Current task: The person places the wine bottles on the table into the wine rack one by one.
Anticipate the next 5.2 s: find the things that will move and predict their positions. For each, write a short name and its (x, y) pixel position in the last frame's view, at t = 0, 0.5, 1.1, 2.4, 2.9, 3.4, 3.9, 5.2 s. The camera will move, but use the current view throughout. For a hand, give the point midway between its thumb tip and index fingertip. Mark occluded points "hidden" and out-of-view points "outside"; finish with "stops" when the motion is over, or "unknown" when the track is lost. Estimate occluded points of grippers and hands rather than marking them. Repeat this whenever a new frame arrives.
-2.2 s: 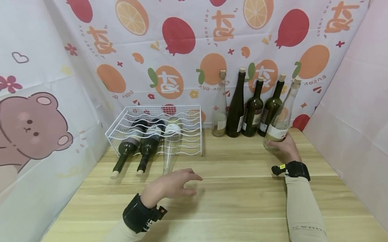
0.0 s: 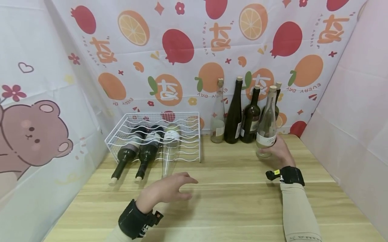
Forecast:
clear glass wine bottle with white label: (267, 127) (264, 127) (263, 128) (233, 142) (220, 153) (211, 162) (206, 165) (190, 175)
left hand: (184, 191) (184, 190) (183, 189) (185, 171) (181, 167) (185, 176) (185, 175) (165, 192)
right hand: (254, 143) (251, 144) (251, 143) (238, 146) (228, 148) (221, 151) (215, 154) (218, 151)

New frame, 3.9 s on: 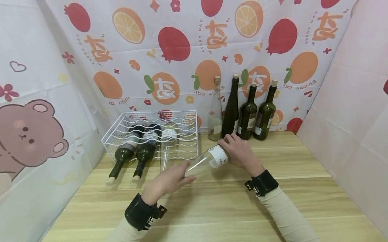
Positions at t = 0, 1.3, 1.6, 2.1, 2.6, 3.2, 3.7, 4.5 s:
clear glass wine bottle with white label: (204, 163) (188, 173) (182, 172) (175, 172) (173, 169) (172, 164) (177, 154) (180, 149)
left hand: (183, 173) (163, 190) (154, 195) (147, 197) (148, 196) (150, 188) (158, 175) (165, 165)

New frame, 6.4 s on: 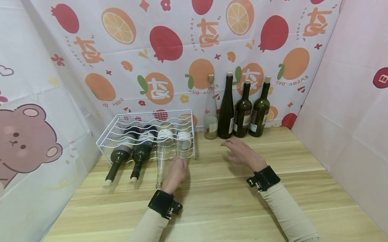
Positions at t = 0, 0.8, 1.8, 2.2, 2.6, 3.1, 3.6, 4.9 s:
left hand: (171, 160) (172, 162) (175, 171) (175, 171) (174, 172) (174, 170) (174, 170) (185, 169)
right hand: (214, 151) (214, 159) (214, 158) (214, 158) (214, 159) (214, 159) (214, 160) (212, 154)

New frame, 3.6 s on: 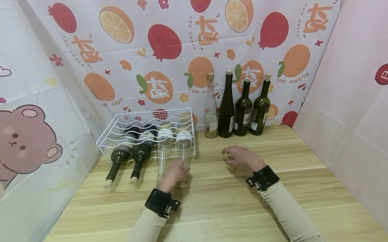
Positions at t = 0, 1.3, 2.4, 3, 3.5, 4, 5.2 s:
clear glass wine bottle with white label: (211, 110) (211, 110) (208, 109) (206, 107) (203, 107) (200, 111) (199, 148)
left hand: (175, 169) (185, 168) (181, 168) (174, 163) (172, 162) (174, 163) (178, 167)
right hand: (214, 159) (212, 153) (198, 129) (196, 124) (196, 125) (203, 126) (209, 146)

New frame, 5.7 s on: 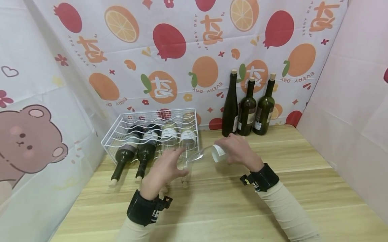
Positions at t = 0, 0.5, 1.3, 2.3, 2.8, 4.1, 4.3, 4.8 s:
clear glass wine bottle with white label: (203, 156) (206, 161) (206, 160) (197, 146) (185, 142) (151, 131) (145, 131) (133, 131)
left hand: (176, 162) (182, 173) (180, 179) (164, 169) (155, 164) (126, 161) (121, 160) (112, 157)
right hand: (211, 154) (217, 159) (215, 157) (227, 154) (225, 159) (224, 162) stops

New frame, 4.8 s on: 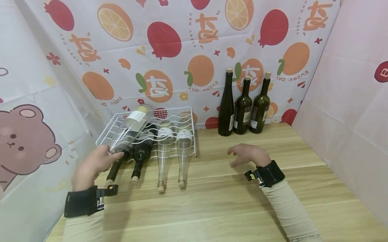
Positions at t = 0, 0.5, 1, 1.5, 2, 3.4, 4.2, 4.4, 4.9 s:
clear glass wine bottle with white label: (129, 131) (119, 131) (117, 130) (117, 131) (112, 132) (113, 130) stops
left hand: (107, 158) (100, 157) (99, 156) (101, 155) (96, 155) stops

